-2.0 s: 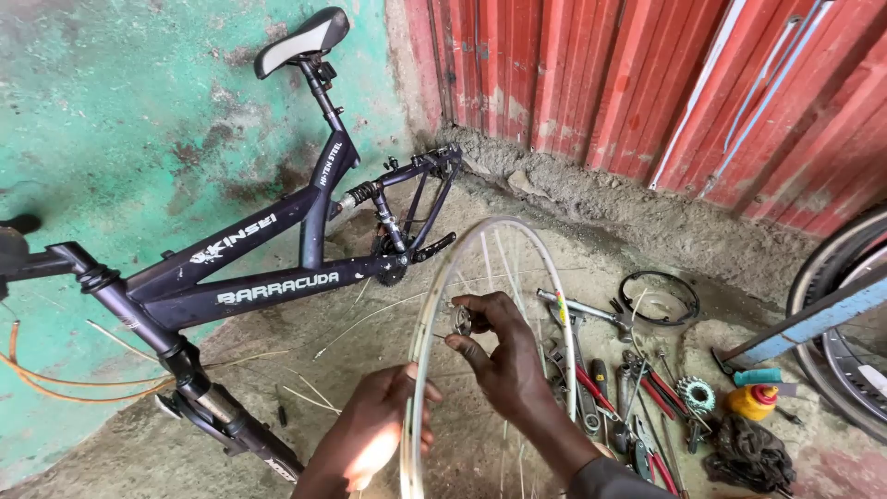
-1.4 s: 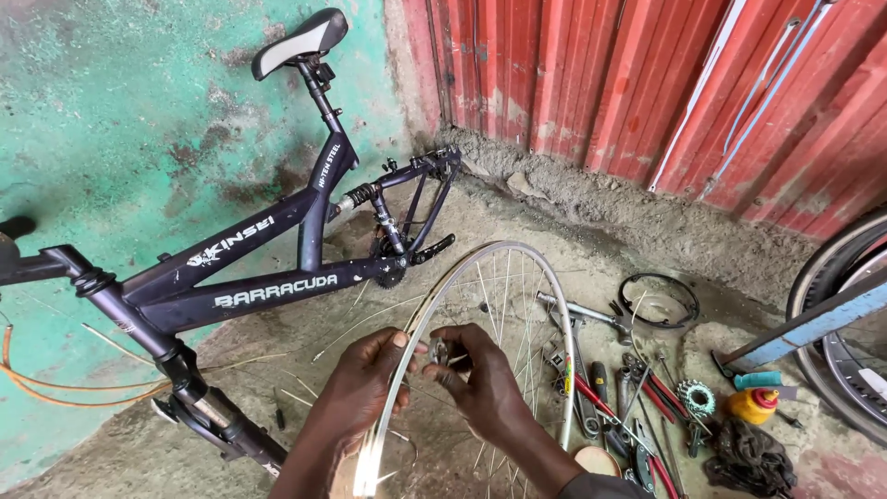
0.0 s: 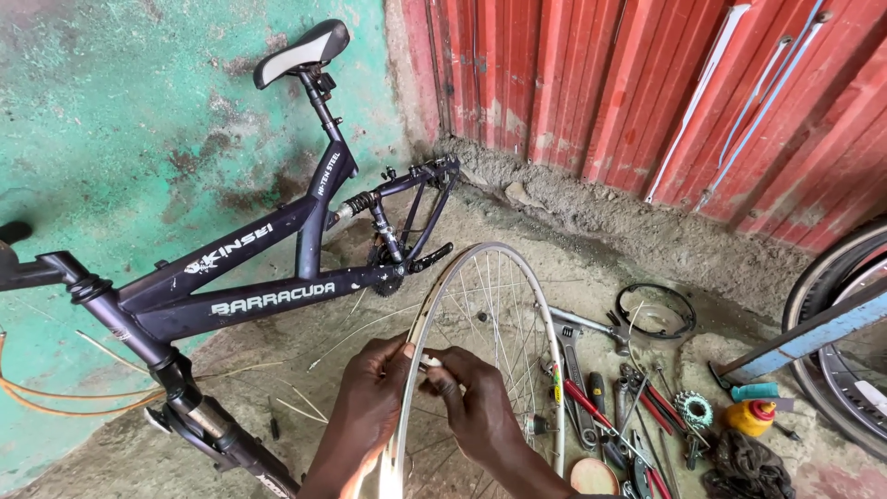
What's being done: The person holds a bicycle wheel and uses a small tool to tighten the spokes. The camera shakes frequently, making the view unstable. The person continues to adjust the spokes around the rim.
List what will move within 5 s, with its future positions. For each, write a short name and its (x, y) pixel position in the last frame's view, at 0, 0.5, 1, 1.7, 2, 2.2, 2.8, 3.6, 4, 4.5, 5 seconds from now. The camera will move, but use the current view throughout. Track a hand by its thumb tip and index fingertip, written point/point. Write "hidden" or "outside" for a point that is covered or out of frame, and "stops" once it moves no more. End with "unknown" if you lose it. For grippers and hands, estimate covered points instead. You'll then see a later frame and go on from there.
small round metal spoke wrench: (431, 362) (437, 366) (423, 369) (421, 378) (420, 372) (421, 373) (426, 371) (431, 363) (452, 361) (433, 372) (421, 382)
left hand: (412, 358)/(418, 338) (419, 357)/(426, 335) (401, 328)/(417, 342) (402, 357)/(408, 334) (403, 357)/(409, 327) (405, 359)/(411, 329) (413, 349)/(420, 331) (415, 347)/(411, 327) (428, 362)/(440, 346) (416, 348)/(418, 322) (417, 347)/(419, 319)
right hand: (431, 370)/(427, 389) (441, 361)/(439, 355) (421, 391)/(435, 382) (413, 392)/(428, 383) (411, 395)/(417, 368) (413, 400)/(414, 360) (420, 384)/(421, 362) (428, 373)/(421, 373) (460, 353)/(451, 341) (441, 367)/(436, 362) (428, 375)/(422, 367)

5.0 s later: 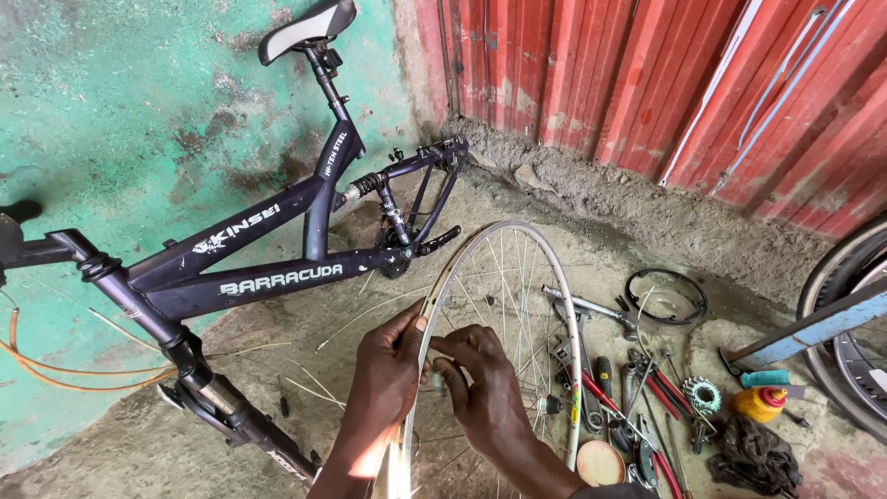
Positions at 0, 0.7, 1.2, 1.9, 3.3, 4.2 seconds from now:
silver spoked bicycle wheel without tire: (488, 388) (405, 358) (383, 321) (419, 392) (464, 392) (462, 388)
small round metal spoke wrench: (431, 365) hidden hidden hidden (430, 349) (448, 346)
left hand: (427, 330)/(428, 302) (371, 311)/(371, 287) (353, 301)/(357, 279) (401, 313)/(402, 294) (416, 335)/(422, 306) (414, 333)/(430, 330)
right hand: (438, 358)/(431, 350) (502, 347)/(496, 346) outside/(453, 485) (521, 318)/(537, 300) (428, 362)/(422, 341) (452, 353)/(442, 332)

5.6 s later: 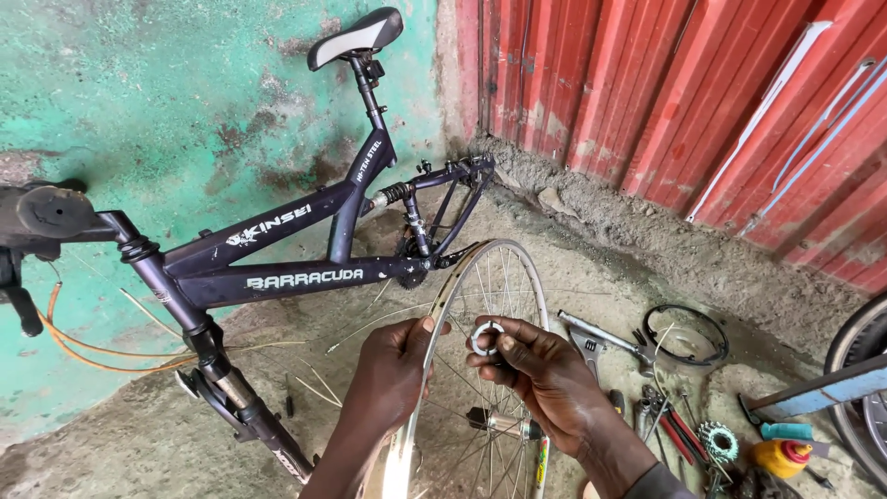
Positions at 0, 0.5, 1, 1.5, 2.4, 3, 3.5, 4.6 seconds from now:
silver spoked bicycle wheel without tire: (474, 409) (475, 406) (471, 407) (469, 408) (483, 400) (480, 397) (482, 396) (489, 389)
small round metal spoke wrench: (486, 338) (461, 355) (453, 355) (450, 363) (450, 344) stops
left hand: (432, 324)/(451, 335) (433, 321)/(452, 328) (435, 324)/(453, 334) (433, 323)/(447, 327) (430, 337)/(438, 320) (433, 337)/(436, 317) (437, 340)/(442, 318) (427, 338)/(434, 312)
right hand: (497, 342)/(479, 322) (462, 380)/(455, 335) (461, 373)/(455, 340) (464, 373)/(450, 355) (436, 368)/(450, 331) (431, 366)/(448, 333) (444, 355)/(448, 373) (438, 374)/(448, 341)

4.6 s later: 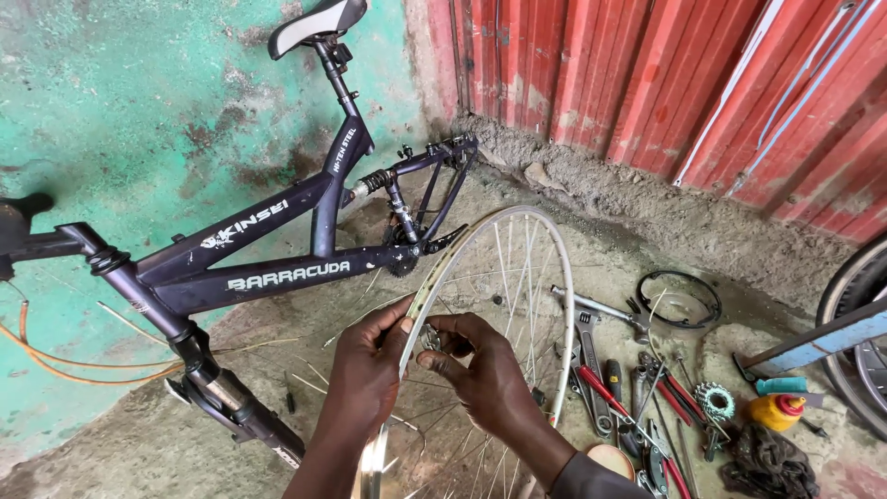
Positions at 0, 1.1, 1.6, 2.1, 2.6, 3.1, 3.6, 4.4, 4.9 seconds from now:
silver spoked bicycle wheel without tire: (474, 374) (472, 375) (473, 374) (488, 363) (470, 391) stops
small round metal spoke wrench: (431, 338) (431, 341) (447, 333) (491, 303) (435, 345) (435, 339) (440, 337) (447, 343) (440, 344)
left hand: (407, 329)/(413, 302) (412, 331)/(418, 300) (427, 330)/(429, 298) (441, 334)/(464, 342) (412, 323)/(422, 326) (416, 328)/(419, 309) stops
right hand: (421, 364)/(430, 330) (445, 340)/(429, 330) (449, 357)/(443, 319) (482, 312)/(497, 284) (424, 360)/(442, 333) (417, 356)/(433, 325) (442, 344)/(426, 337) (463, 331)/(438, 357) (437, 352)/(423, 336)

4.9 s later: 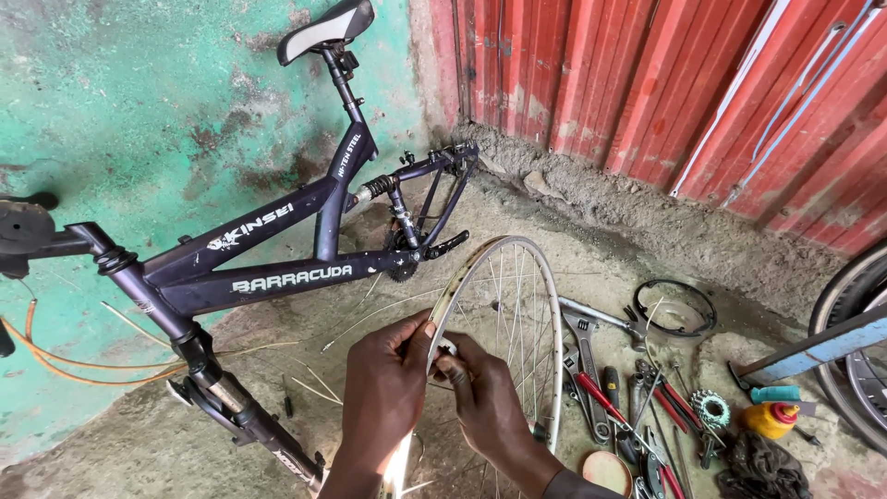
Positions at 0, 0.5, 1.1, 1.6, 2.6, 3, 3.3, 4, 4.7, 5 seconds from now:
silver spoked bicycle wheel without tire: (477, 402) (471, 398) (476, 394) (474, 396) (478, 389) (477, 385) (485, 384) (485, 381) (483, 393) (482, 392)
small round metal spoke wrench: (445, 349) (450, 360) (443, 350) (440, 350) (444, 349) (444, 343) (457, 346) (497, 316) (448, 349) (449, 349)
left hand: (427, 334)/(429, 312) (416, 339)/(431, 312) (425, 343)/(431, 309) (418, 341)/(426, 309) (426, 343)/(431, 309) (426, 335)/(429, 307) (438, 346)/(451, 355) (425, 345)/(444, 342) (428, 336)/(441, 325) (430, 334)/(443, 332)
right hand: (442, 357)/(428, 341) (452, 350)/(446, 326) (450, 346)/(443, 338) (436, 368)/(434, 342) (448, 349)/(440, 344) (440, 354)/(432, 338) (461, 335)/(459, 330) (495, 320)/(496, 301) (430, 365)/(445, 337) (437, 361)/(439, 335)

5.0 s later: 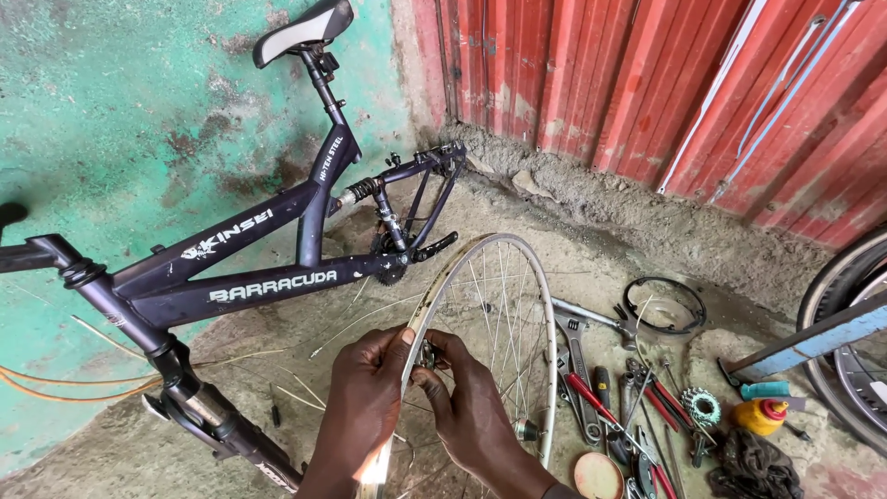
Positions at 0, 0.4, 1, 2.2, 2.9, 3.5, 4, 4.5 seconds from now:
small round metal spoke wrench: (428, 356) (431, 357) (432, 364) (440, 355) (430, 353) (447, 346) (450, 339) (429, 355)
left hand: (409, 341)/(423, 338) (415, 343)/(424, 341) (415, 345)/(433, 359) (399, 336)/(426, 341) (418, 352)/(424, 345) (393, 336)/(400, 315) (423, 351)/(432, 310) (408, 348)/(414, 325)
right hand: (416, 369)/(419, 341) (437, 354)/(420, 365) (439, 348)/(424, 356) (434, 364)/(432, 352) (441, 350)/(418, 357) (442, 356)/(439, 335) (435, 353)/(442, 331) (412, 374)/(429, 346)

